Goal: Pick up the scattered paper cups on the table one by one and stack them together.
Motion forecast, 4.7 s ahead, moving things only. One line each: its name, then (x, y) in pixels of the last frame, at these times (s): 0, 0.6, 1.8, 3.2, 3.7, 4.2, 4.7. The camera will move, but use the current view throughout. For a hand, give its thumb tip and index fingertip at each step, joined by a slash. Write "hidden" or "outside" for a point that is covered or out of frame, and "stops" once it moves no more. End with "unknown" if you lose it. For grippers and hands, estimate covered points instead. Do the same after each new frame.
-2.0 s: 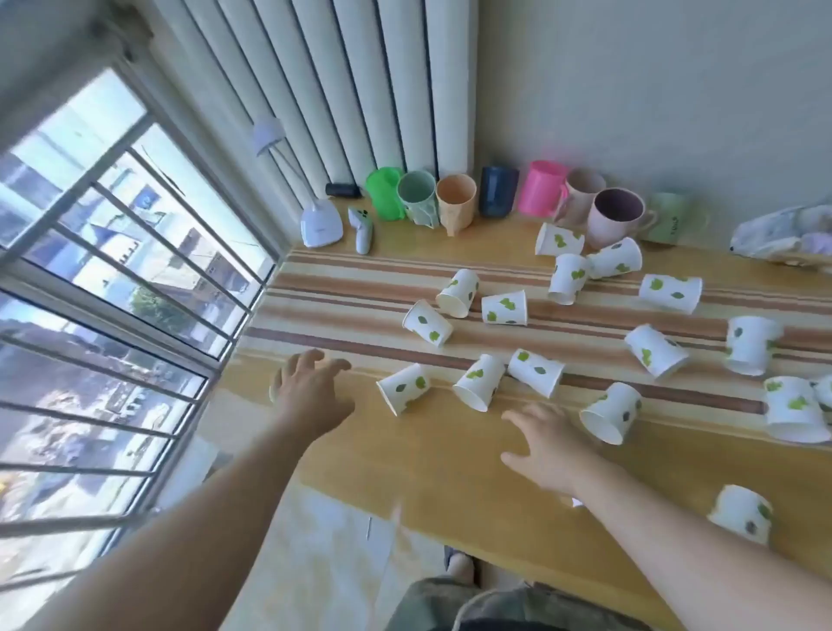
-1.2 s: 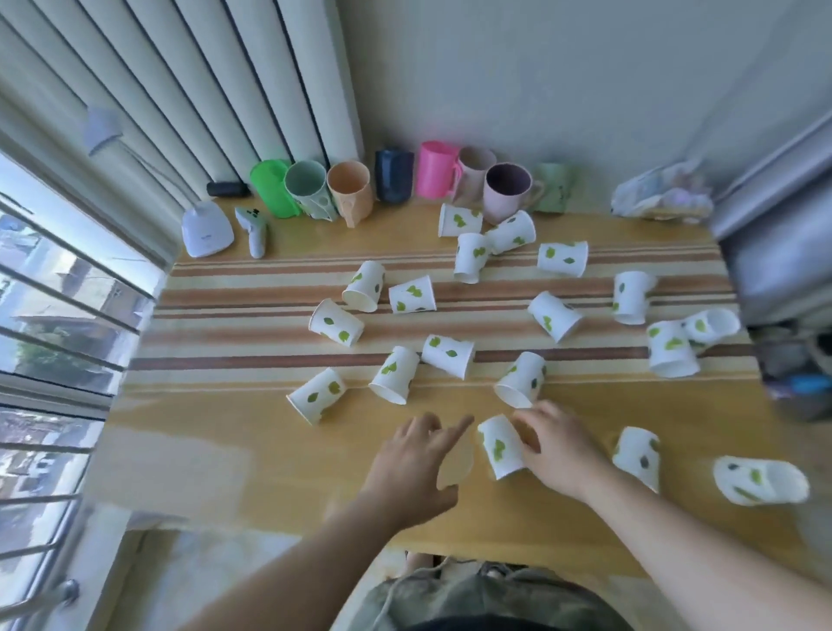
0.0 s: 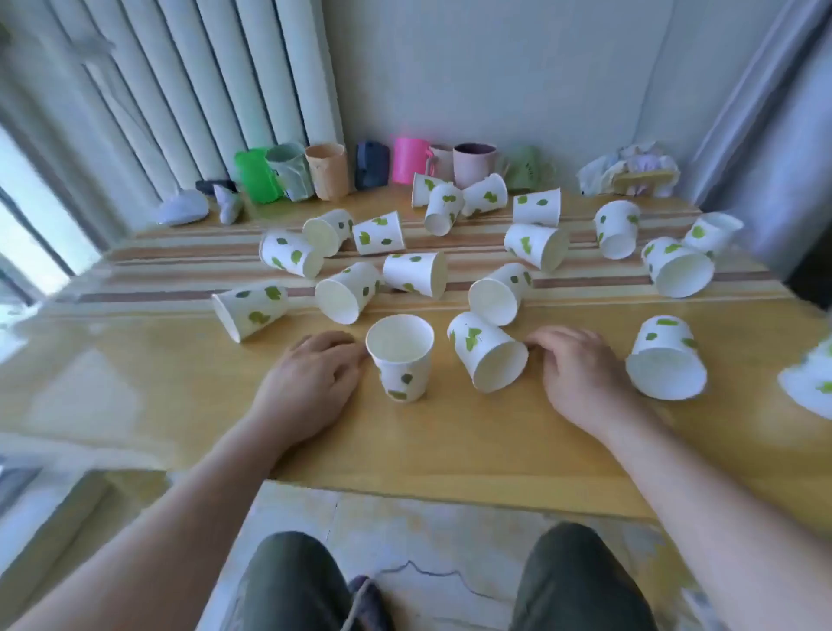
white paper cup with green leaves: (400, 356) (407, 331) (443, 301) (469, 288) (468, 293) (465, 299) (460, 293)
white paper cup with green leaves: (487, 351) (499, 321) (454, 280) hidden hidden hidden hidden
white paper cup with green leaves: (501, 294) (501, 294) (522, 249) hidden hidden hidden hidden
white paper cup with green leaves: (347, 291) (347, 291) (347, 291) (347, 291) (346, 274) (431, 258) (445, 270)
left hand: (351, 363)/(367, 352) (424, 369)/(398, 317) (459, 323)/(446, 280) (396, 310)/(398, 290) (367, 288)/(334, 236) (442, 272)/(409, 230) (369, 286)/(354, 253)
right hand: (554, 356)/(525, 342) (480, 337)/(518, 293) (494, 271)/(522, 237) (454, 309)/(466, 259) (461, 320)/(458, 270) (454, 326)/(453, 273) (455, 328)/(456, 281)

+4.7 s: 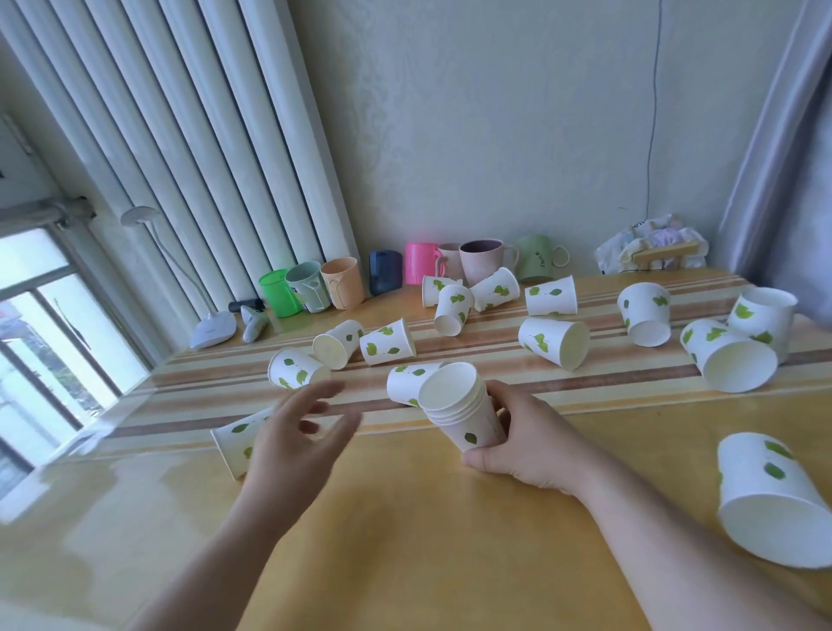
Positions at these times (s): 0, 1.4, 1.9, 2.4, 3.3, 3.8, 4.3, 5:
white paper cup with green leaves: (467, 416) (496, 395) (501, 373) (494, 381) (489, 376) (476, 380) stops
white paper cup with green leaves: (238, 441) (450, 356) (498, 336) hidden hidden hidden hidden hidden
white paper cup with green leaves: (408, 384) (408, 384) (408, 384) (407, 334) (473, 344) hidden hidden hidden
white paper cup with green leaves: (298, 370) (298, 370) (298, 370) (298, 370) (298, 370) (307, 371) (397, 339) (452, 337)
left hand: (365, 419)/(347, 386) (467, 367)/(434, 325) (416, 399)/(424, 326) (428, 345)/(410, 330) (353, 388)/(352, 372) (304, 353)/(286, 361) (373, 336)/(370, 332) (392, 334)/(403, 332)
right hand: (465, 459)/(461, 402) (481, 426)/(489, 369) (483, 408)/(501, 373) (480, 415)/(497, 373) (481, 415)/(495, 374) (466, 422)/(479, 382) (468, 421)/(479, 378) (467, 419)/(479, 374)

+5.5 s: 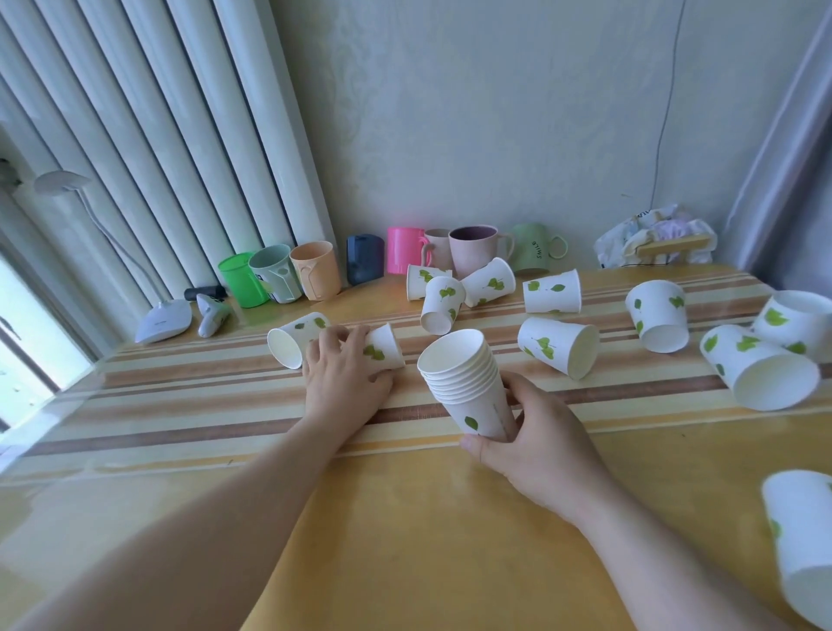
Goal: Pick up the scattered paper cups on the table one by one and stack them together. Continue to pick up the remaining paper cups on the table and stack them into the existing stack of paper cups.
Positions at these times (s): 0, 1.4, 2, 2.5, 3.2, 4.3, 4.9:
white paper cup with green leaves: (471, 392) (468, 388) (468, 388) (467, 387) (470, 389) (486, 408) (486, 419)
white paper cup with green leaves: (376, 350) (448, 347) hidden hidden hidden hidden hidden
white paper cup with green leaves: (296, 340) (296, 340) (370, 341) (405, 332) (395, 303) (441, 401) hidden
white paper cup with green leaves: (801, 541) (801, 541) (801, 541) (801, 541) (801, 541) (801, 541) (818, 564)
left hand: (386, 376)/(365, 334) (365, 365)/(319, 323) (382, 374)/(364, 319) (380, 351)/(406, 305) (429, 310)/(416, 293) (509, 464)/(484, 405) (506, 476)/(482, 413)
right hand: (465, 440)/(478, 389) (464, 442)/(477, 390) (463, 443)/(476, 391) (464, 441)/(475, 387) (466, 440)/(477, 391) (480, 511)/(481, 419) outside/(754, 502)

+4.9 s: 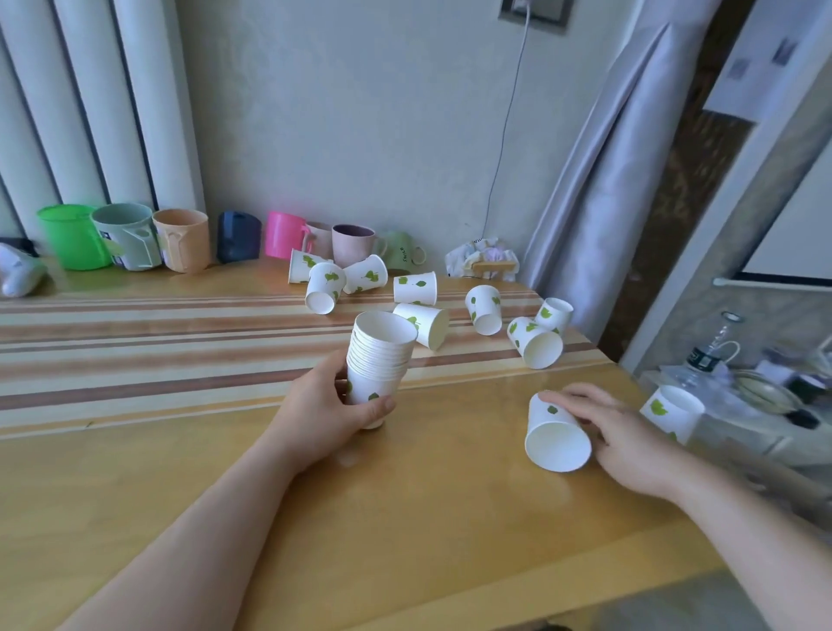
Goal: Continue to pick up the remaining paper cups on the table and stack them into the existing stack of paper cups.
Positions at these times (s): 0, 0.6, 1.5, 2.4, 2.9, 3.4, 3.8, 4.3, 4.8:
white paper cup with green leaves: (377, 366) (387, 363) (358, 338) (343, 337) (342, 343) (297, 321) (301, 322) (305, 319) (321, 322)
white paper cup with green leaves: (556, 432) (507, 348) (379, 310) hidden hidden hidden hidden hidden hidden
white paper cup with green leaves: (424, 324) (424, 324) (424, 324) (424, 292) (393, 303) (303, 291) hidden hidden hidden
white paper cup with green leaves: (324, 288) (324, 288) (324, 288) (324, 288) (324, 288) (324, 288) (327, 276) (336, 290) (378, 262)
left hand: (392, 404)/(373, 364) (390, 406)/(379, 354) (361, 375)/(341, 333) (350, 376)/(332, 321) (351, 375)/(334, 323) (317, 356)/(279, 318) (324, 354)/(285, 325) (331, 348)/(289, 315) (337, 354)/(304, 304)
right hand: (605, 439)/(531, 405) (488, 353)/(499, 334) (424, 348)/(438, 308) (428, 297)/(431, 287) (389, 319)/(398, 280) (363, 345)/(363, 315) (320, 262)/(355, 275) (322, 310)/(325, 306) (358, 286)/(350, 258)

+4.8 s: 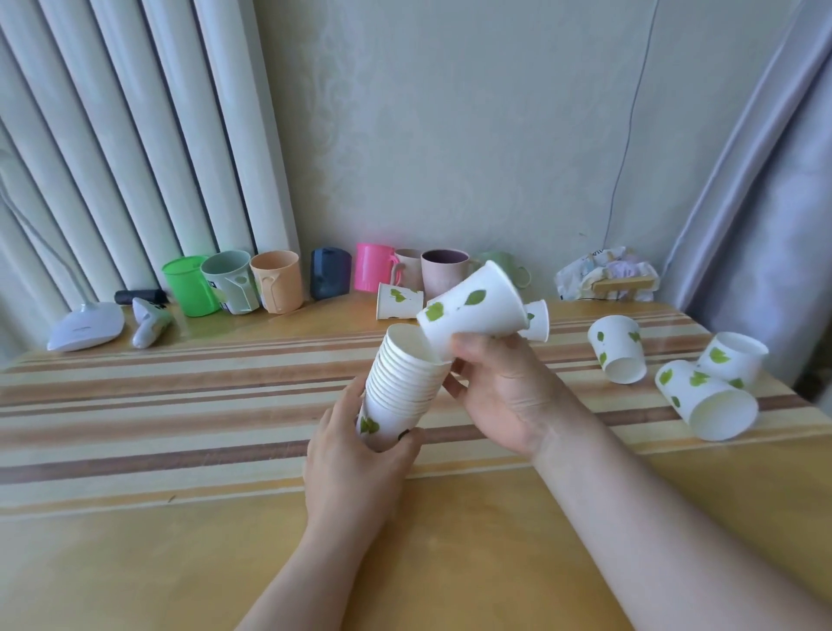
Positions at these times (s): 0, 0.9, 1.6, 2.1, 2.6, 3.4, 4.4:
white paper cup with green leaves: (402, 388) (451, 368) (461, 354) (463, 352) (464, 359) (456, 349) (413, 351)
white paper cup with green leaves: (472, 310) (454, 327) hidden hidden hidden hidden hidden
white paper cup with green leaves: (399, 302) (399, 302) (399, 302) (396, 300) (444, 292) (448, 315) hidden
left hand: (423, 429)/(382, 365) (381, 458)/(378, 399) (401, 326)/(380, 316) (391, 294)/(393, 297) (452, 275)/(408, 235) (479, 348)/(416, 293) (437, 396)/(408, 363)
right hand: (445, 347)/(435, 306) (431, 408)/(447, 373) (450, 398)/(466, 367) (449, 397)/(468, 367) (447, 396)/(466, 365) (439, 405)/(450, 370) (516, 345)/(534, 336)

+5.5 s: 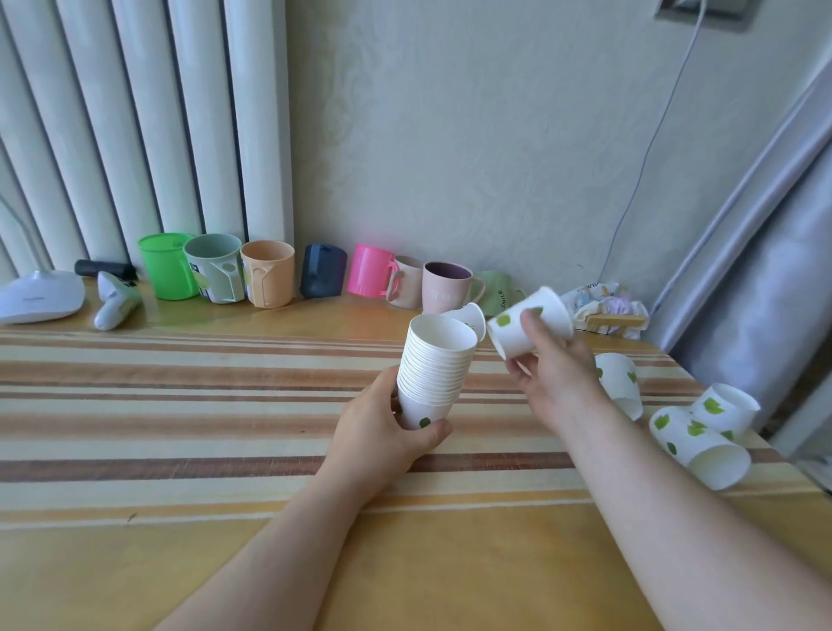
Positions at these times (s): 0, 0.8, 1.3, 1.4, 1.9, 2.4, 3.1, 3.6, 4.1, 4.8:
white paper cup with green leaves: (433, 372) (436, 366) (434, 366) (437, 368) (439, 369) (446, 375) (444, 381) (463, 386) (464, 385) (498, 411)
white paper cup with green leaves: (529, 324) (450, 322) hidden hidden hidden hidden hidden hidden hidden hidden
white paper cup with green leaves: (468, 319) (468, 319) (468, 317) (471, 319) (518, 377) (527, 306) (498, 316) (483, 338) hidden hidden
white paper cup with green leaves: (620, 384) (620, 384) (620, 384) (620, 384) (620, 384) (620, 384) (620, 384) (606, 376) (580, 367) (627, 339)
left hand: (447, 426)/(422, 377) (449, 419)/(427, 372) (449, 417)/(428, 375) (451, 418)/(431, 372) (450, 423)/(430, 373) (454, 429)/(438, 372) (455, 430)/(442, 372) (471, 447)/(454, 397) (470, 445)/(456, 397) (486, 475)/(472, 387)
right hand: (518, 316)/(531, 313) (490, 351)/(484, 316) (464, 332)/(465, 332) (469, 332)/(467, 333) (497, 382)/(536, 334) (524, 307)/(514, 292) (481, 340)/(504, 303) (600, 373)/(607, 342) (561, 376)/(604, 349) (626, 345)/(611, 326)

